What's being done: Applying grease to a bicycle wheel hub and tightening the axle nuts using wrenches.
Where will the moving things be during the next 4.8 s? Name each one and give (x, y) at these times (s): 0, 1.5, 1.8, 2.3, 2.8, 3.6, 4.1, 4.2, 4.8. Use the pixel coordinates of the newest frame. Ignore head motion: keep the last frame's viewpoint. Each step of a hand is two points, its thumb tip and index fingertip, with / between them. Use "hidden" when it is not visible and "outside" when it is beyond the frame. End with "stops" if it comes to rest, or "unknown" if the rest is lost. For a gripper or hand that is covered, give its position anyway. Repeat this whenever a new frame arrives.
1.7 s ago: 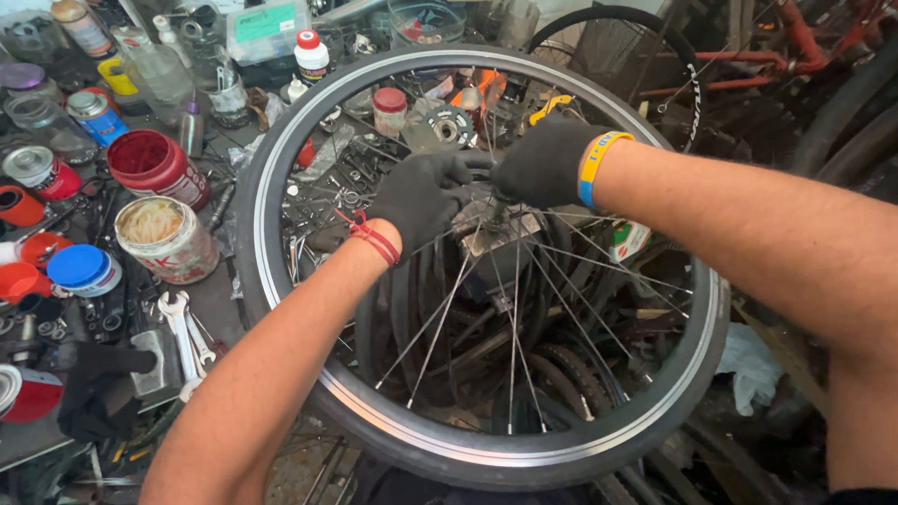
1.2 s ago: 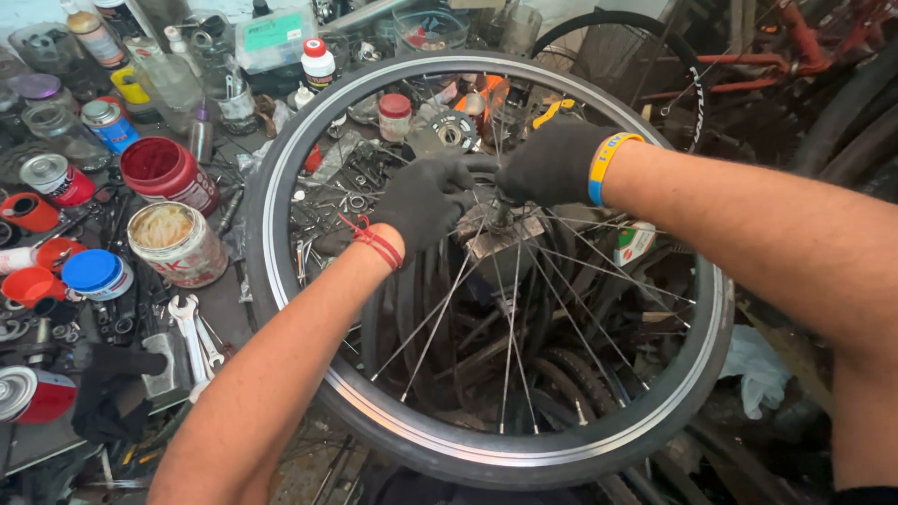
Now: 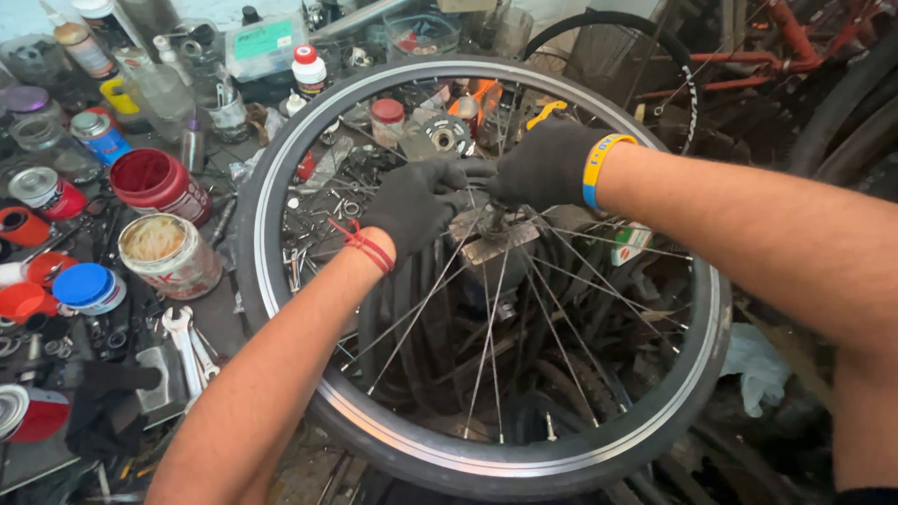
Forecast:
right hand: (530, 185)/(533, 195) (520, 186)/(532, 187) (522, 199)/(534, 201) (527, 181)/(530, 186) (536, 201)/(539, 198) (526, 198)/(529, 195) (522, 208)/(533, 196) (517, 213)/(530, 206) (529, 201)/(508, 194)

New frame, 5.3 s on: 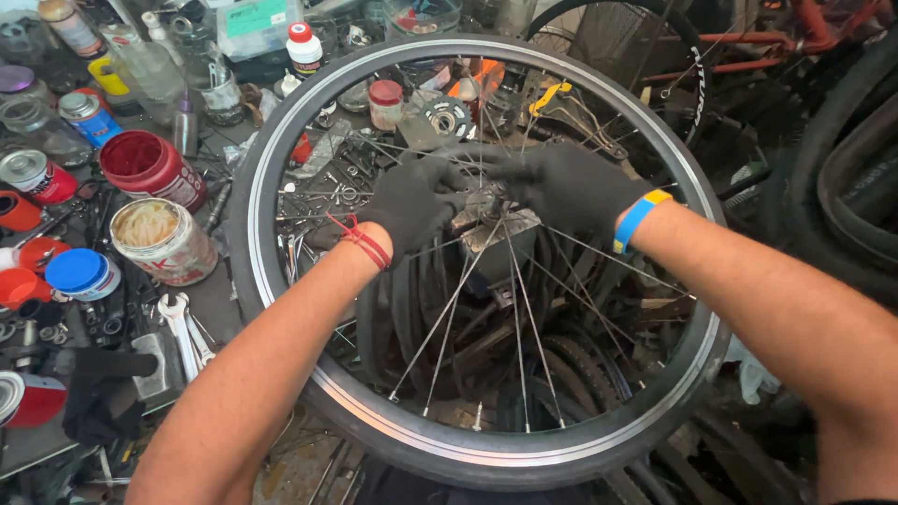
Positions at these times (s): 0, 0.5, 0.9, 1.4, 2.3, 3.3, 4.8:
bicycle wheel: (481, 260) (480, 257) (533, 226) (491, 201) (491, 201) (491, 201) (433, 272)
black rag: (98, 393) (98, 393) (98, 393) (72, 409) outside outside (511, 193)
left hand: (461, 196)/(464, 181) (454, 191)/(460, 175) (418, 235)/(427, 220) (62, 433)/(64, 419) outside outside (314, 405)/(323, 392)
right hand: (512, 197)/(493, 183) (515, 196)/(511, 198) (454, 216)/(402, 146) outside/(158, 398) outside outside (495, 226)/(490, 211)

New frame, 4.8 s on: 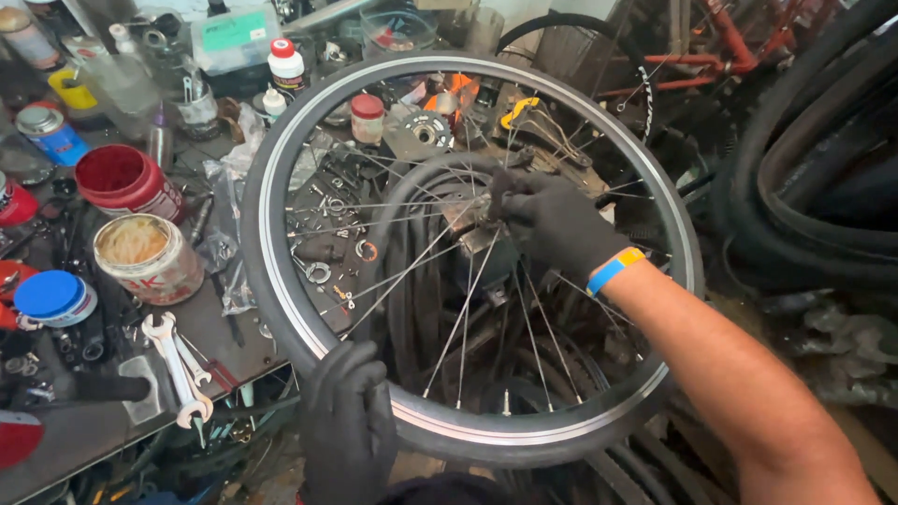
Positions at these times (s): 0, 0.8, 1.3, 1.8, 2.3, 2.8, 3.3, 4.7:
bicycle wheel: (473, 257) (469, 257) (470, 258) (470, 259) (479, 263) (493, 263) (477, 261) (473, 264)
black rag: (514, 194) (523, 217) (522, 220) (514, 224) (497, 177) (523, 185) (511, 189) (540, 190)
left hand: (372, 384)/(378, 373) (373, 387)/(379, 376) (373, 388)/(380, 380) (372, 388)/(381, 378) (371, 384)/(380, 374) (447, 318)/(454, 291) (473, 232)/(466, 222) (480, 219)/(479, 208)
right hand: (505, 221)/(499, 209) (513, 188)/(498, 186) (506, 195)/(502, 183) (499, 188)/(511, 193) (520, 189)/(487, 178) (530, 215)/(508, 201) (506, 204)/(494, 195) (529, 179)/(517, 173)

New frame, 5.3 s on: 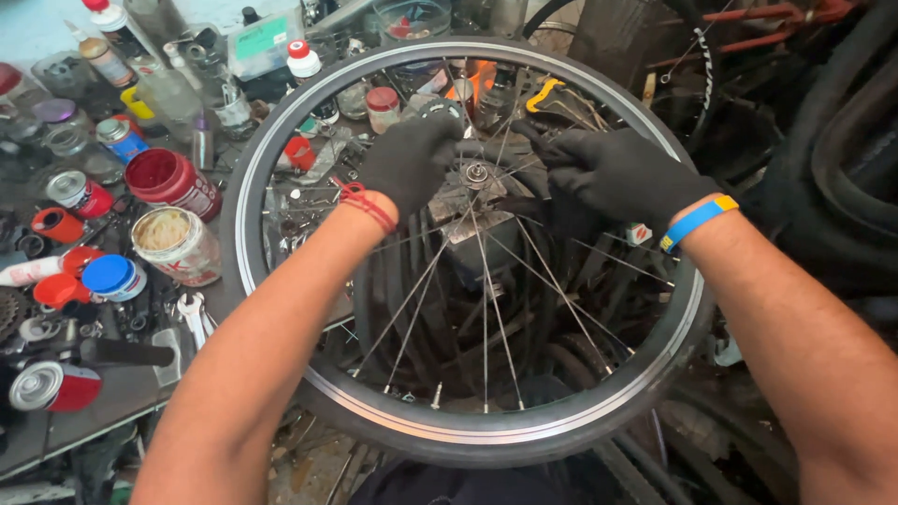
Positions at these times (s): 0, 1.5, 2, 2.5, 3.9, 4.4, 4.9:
black rag: (558, 189) (178, 262) (122, 405) (110, 373) (121, 373) stops
flat silver open-end wrench: (198, 325) (198, 325) (198, 325) (193, 344) (176, 371) (531, 236) (519, 165)
left hand: (457, 153)/(461, 139) (51, 288)/(63, 267) (64, 456)/(73, 447) (97, 419)/(101, 411) (104, 421)/(117, 413) (367, 310)/(382, 308) (471, 216)/(470, 209)
right hand: (555, 174)/(555, 159) (56, 252)/(54, 265) (161, 457)/(165, 449) (175, 380)/(200, 399) (158, 486)/(169, 461) (479, 312)/(476, 244) (550, 175)/(536, 151)

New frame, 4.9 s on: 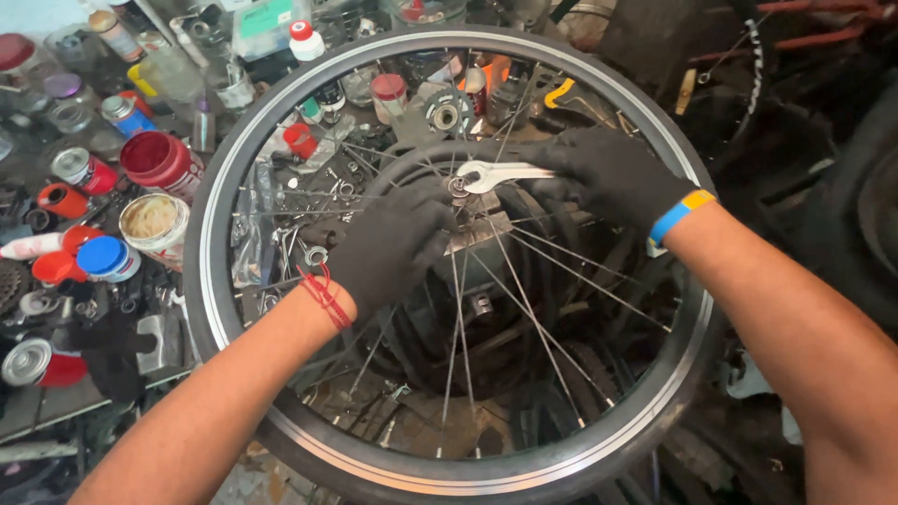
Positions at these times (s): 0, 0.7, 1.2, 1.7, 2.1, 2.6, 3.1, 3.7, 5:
bicycle wheel: (452, 264) (459, 257) (463, 259) (461, 260) (462, 261) (463, 262) (461, 261) (471, 267) (471, 267)
flat silver open-end wrench: (516, 174) (493, 180) (492, 183) (492, 189) (491, 192) (489, 192) (488, 192) (491, 192) (499, 197)
left hand: (448, 236)/(448, 227) (446, 243)/(447, 231) (438, 246)/(436, 231) (442, 243)/(435, 229) (442, 242)/(437, 226) (441, 241)/(438, 226) (441, 238)/(440, 224) (449, 200)/(455, 179) (461, 191)/(461, 184)
right hand: (543, 192)/(531, 163) (511, 190)/(505, 171) (515, 198)/(493, 168) (509, 202)/(494, 172) (509, 208)/(489, 171) stops

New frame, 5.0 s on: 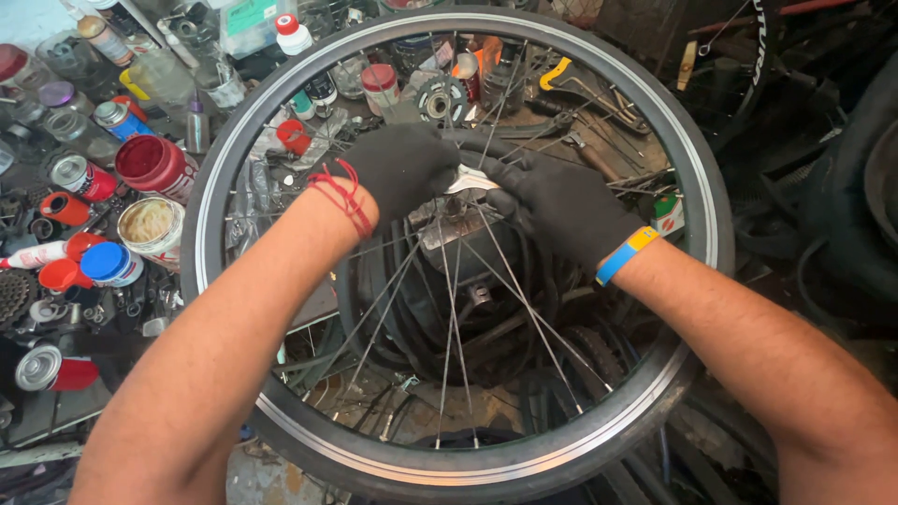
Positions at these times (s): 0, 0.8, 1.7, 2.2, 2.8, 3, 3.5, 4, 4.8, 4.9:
left hand: (451, 179)/(451, 171) (446, 173)/(453, 168) (454, 169)/(460, 161) (470, 168)/(469, 161) (454, 166)/(458, 151) (451, 166)/(456, 161) (456, 165)/(461, 159) (454, 164)/(462, 161) (453, 172)/(454, 170) (454, 172)/(454, 165)

